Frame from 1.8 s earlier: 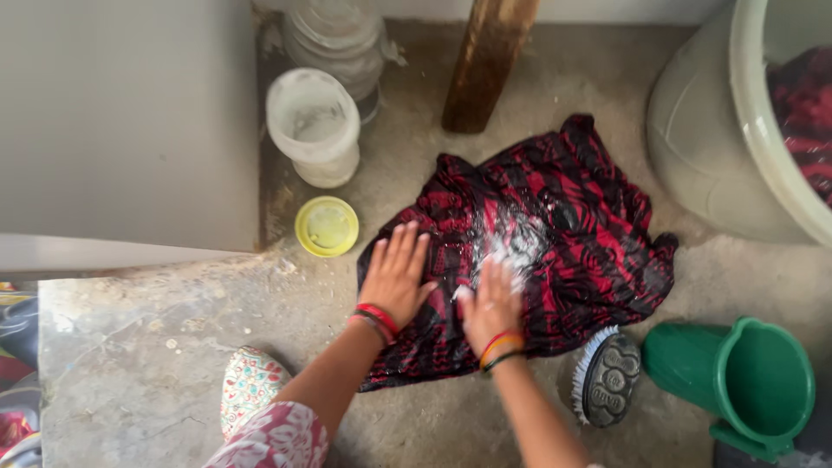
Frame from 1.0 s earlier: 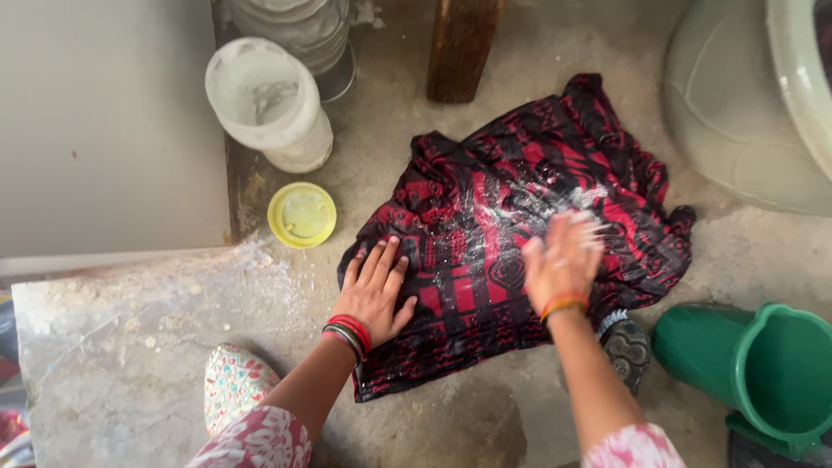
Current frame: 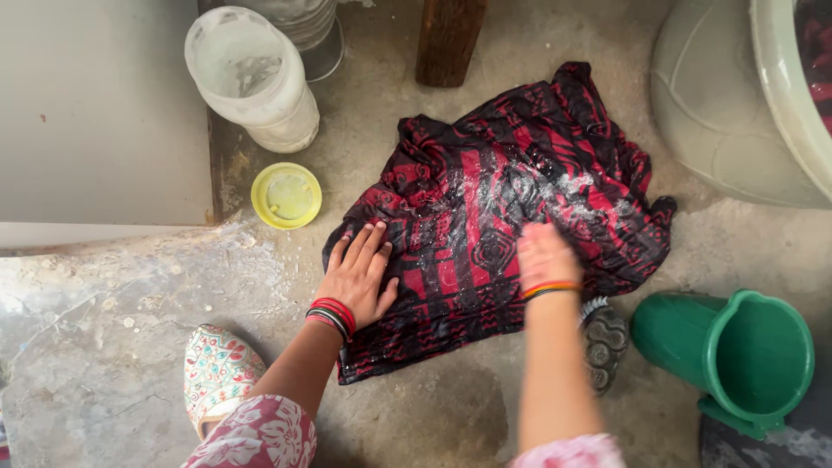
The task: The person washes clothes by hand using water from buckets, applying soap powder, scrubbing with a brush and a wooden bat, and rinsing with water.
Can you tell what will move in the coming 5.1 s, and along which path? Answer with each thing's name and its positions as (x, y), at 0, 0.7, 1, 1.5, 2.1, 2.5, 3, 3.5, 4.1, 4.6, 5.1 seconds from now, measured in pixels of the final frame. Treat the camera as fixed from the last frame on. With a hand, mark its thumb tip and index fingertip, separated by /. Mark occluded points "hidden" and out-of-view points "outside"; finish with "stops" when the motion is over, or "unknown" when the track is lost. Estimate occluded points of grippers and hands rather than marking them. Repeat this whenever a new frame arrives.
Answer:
grey scrub brush with white bristles: (601, 346) (601, 346) (601, 346) (601, 346) (434, 285) (430, 287) (494, 253) (530, 221) (398, 236) (438, 219) (547, 164)
left hand: (394, 281)/(385, 243) (394, 280)/(386, 243) (396, 279)/(386, 239) (394, 279)/(386, 239) (410, 299)/(388, 230) (409, 302)/(386, 232) (411, 303)/(383, 225) (395, 261)/(359, 203) (404, 312)/(375, 232) (400, 309)/(372, 250) (404, 305)/(374, 234)
right hand: (550, 223)/(542, 222) (503, 261)/(504, 227) (569, 225)/(583, 201) (513, 241)/(527, 220) (437, 296)/(469, 251) (466, 247)/(493, 192) (481, 279)/(501, 233) (487, 255)/(515, 206) (432, 217)/(494, 200) (426, 240)/(460, 201) (524, 180)/(557, 144)

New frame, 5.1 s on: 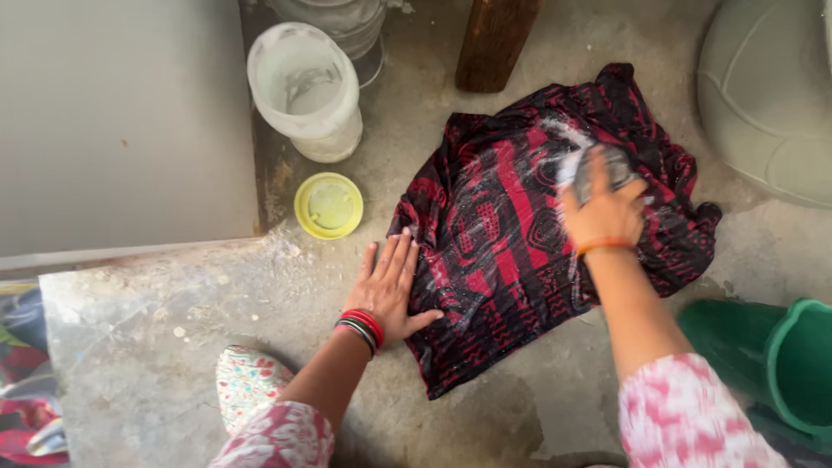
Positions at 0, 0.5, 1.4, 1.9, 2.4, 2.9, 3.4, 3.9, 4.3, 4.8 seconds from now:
red and black patterned garment: (546, 218) (540, 214) (543, 210) (545, 218) (565, 213) (561, 231) (561, 227) (558, 221) (560, 214) (560, 233)
grey scrub brush with white bristles: (597, 175) (597, 196) (538, 268) (488, 310) (495, 237) (560, 149) (639, 162) (559, 134) (620, 165) (470, 221)
left hand: (440, 316)/(409, 242) (441, 321)/(409, 245) (431, 286)/(415, 238) (449, 286)/(425, 234) (447, 329)/(442, 313) (423, 281)/(438, 245) (441, 320)/(429, 304) (437, 309)/(427, 300) (458, 271)/(435, 254) (433, 278)/(429, 266)
right hand: (566, 189)/(601, 151) (571, 201)/(623, 178) (496, 276)/(530, 231) (478, 319)/(510, 271) (511, 258)/(537, 213) (541, 174)/(561, 126) (593, 163)/(630, 124) (529, 165)/(565, 117) (578, 197)/(619, 155) (484, 245)/(509, 205)

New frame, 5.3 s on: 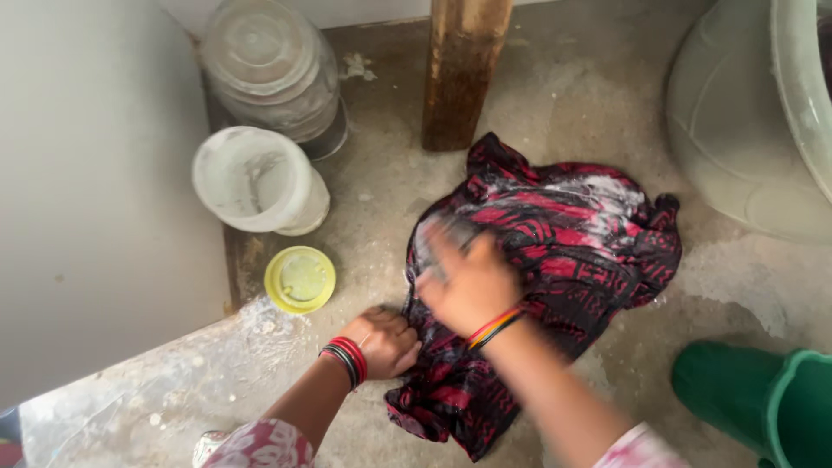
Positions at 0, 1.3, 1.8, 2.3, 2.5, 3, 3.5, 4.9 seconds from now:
red and black patterned garment: (530, 279) (518, 269) (525, 267) (539, 273) (525, 269) (513, 269) (514, 273) (490, 259)
grey scrub brush with white bristles: (449, 250) (536, 301) (602, 249) (636, 229) (512, 341) (619, 346) (665, 331) (576, 237)
left hand: (418, 344)/(403, 341) (414, 345)/(398, 345) (420, 340)/(405, 339) (432, 342)/(424, 334) (519, 340)/(493, 321) (568, 379)/(559, 324) (522, 337)/(509, 332) (485, 351)/(467, 271)
right hand: (452, 294)/(479, 252) (521, 336)/(566, 293) (590, 267)/(610, 249) (589, 238)/(648, 212) (504, 348)/(529, 292) (600, 352)/(640, 312) (681, 316)/(707, 309) (559, 235)/(596, 235)

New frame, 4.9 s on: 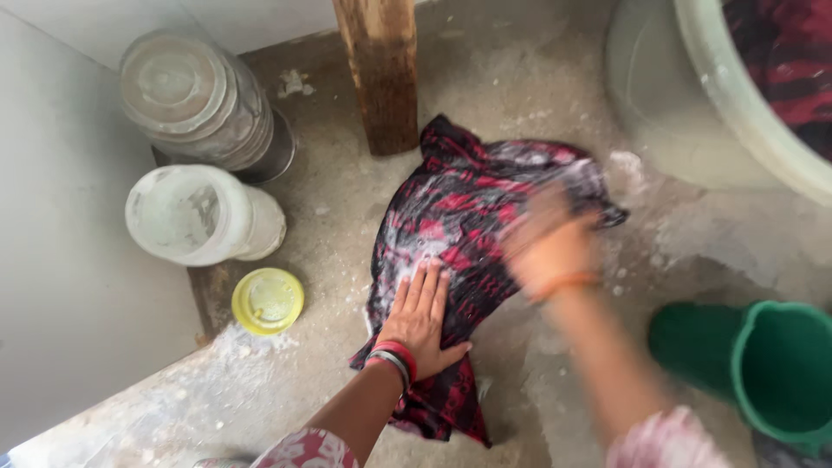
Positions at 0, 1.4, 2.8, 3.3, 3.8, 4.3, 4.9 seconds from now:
red and black patterned garment: (462, 254) (471, 251) (477, 242) (478, 236) (473, 240) (476, 243) (469, 232)
grey scrub brush with white bristles: (546, 218) (565, 227) (519, 169) (476, 276) (520, 264) (578, 196) (554, 311)
left hand: (468, 346)/(440, 269) (471, 348)/(449, 276) (479, 337)/(449, 267) (477, 341)/(449, 279) (481, 338)/(448, 275) (477, 340)/(448, 275) (493, 275)/(488, 259)
right hand: (528, 220)/(567, 214) (547, 243)/(576, 190) (503, 167)/(538, 130) (462, 304)/(460, 258) (503, 279)/(514, 233) (555, 209)/(584, 172) (526, 315)/(561, 281)

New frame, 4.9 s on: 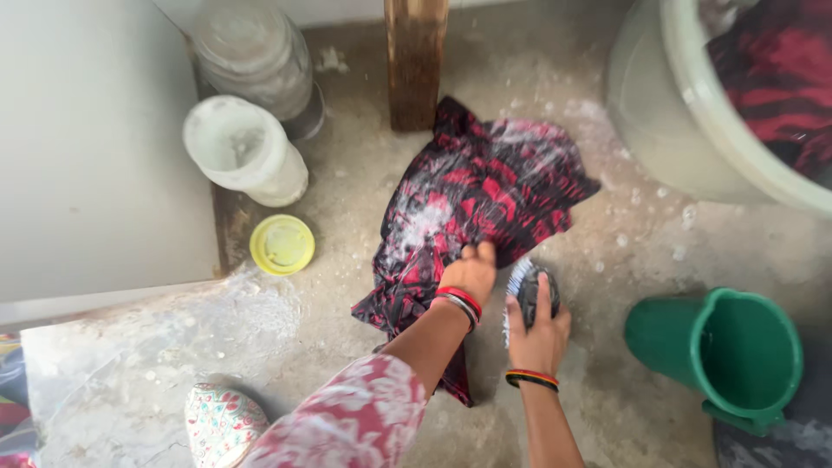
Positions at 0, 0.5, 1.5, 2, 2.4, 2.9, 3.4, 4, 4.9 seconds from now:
red and black patterned garment: (465, 224) (494, 276) (481, 252) (485, 250) (486, 250) (503, 237) (508, 235) (501, 248) (495, 238)
grey scrub brush with white bristles: (533, 299) (595, 304) (518, 191) (526, 178) (540, 187) (477, 273) (460, 292) (554, 166) (507, 210)
left hand: (482, 264)/(480, 251) (682, 153)/(642, 158) (449, 338)/(427, 266) (450, 340)/(431, 269) (449, 340)/(432, 271) (452, 348)/(434, 275) (453, 349)/(445, 275) (460, 350)/(449, 276) (458, 356)/(446, 282)
right hand: (508, 301)/(542, 273) (621, 293)/(622, 281) (494, 205)/(520, 171) (502, 197)/(525, 178) (494, 220)/(514, 182) (454, 281)/(473, 240) (441, 306)/(463, 260) (518, 178)/(546, 147) (493, 207)/(547, 190)

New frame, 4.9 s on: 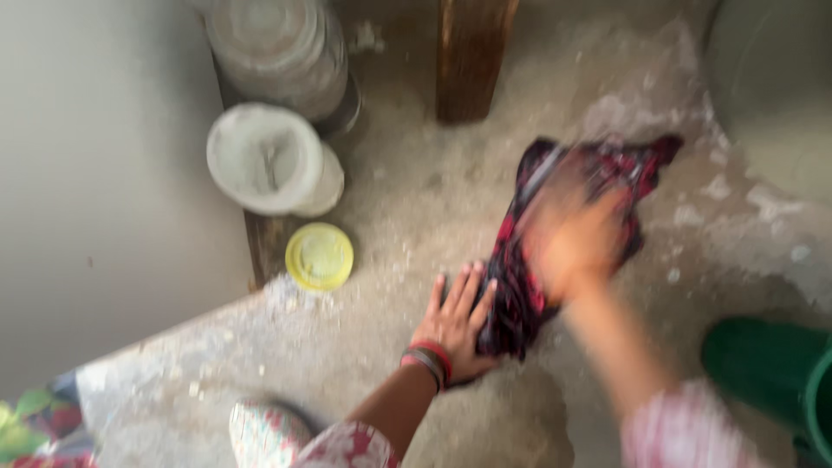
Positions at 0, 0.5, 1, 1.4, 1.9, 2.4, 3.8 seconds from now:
red and black patterned garment: (546, 234) (560, 228) (558, 233) (557, 223) (550, 234) (549, 244) (539, 260)
grey scrub brush with white bristles: (562, 202) (510, 285) (542, 246) (541, 224) (617, 153) (616, 194) (599, 212)
left hand: (500, 363)/(488, 281) (495, 353)/(481, 286) (493, 361)/(480, 295) (496, 353)/(486, 283) (493, 352)/(482, 282) (489, 364)/(480, 290) (490, 377)/(464, 277)
right hand: (546, 199)/(612, 179) (485, 307)/(501, 256) (528, 256)/(553, 216) (564, 195)/(626, 167) (588, 165)/(626, 127) (583, 197)/(634, 161) (566, 229)/(598, 181)

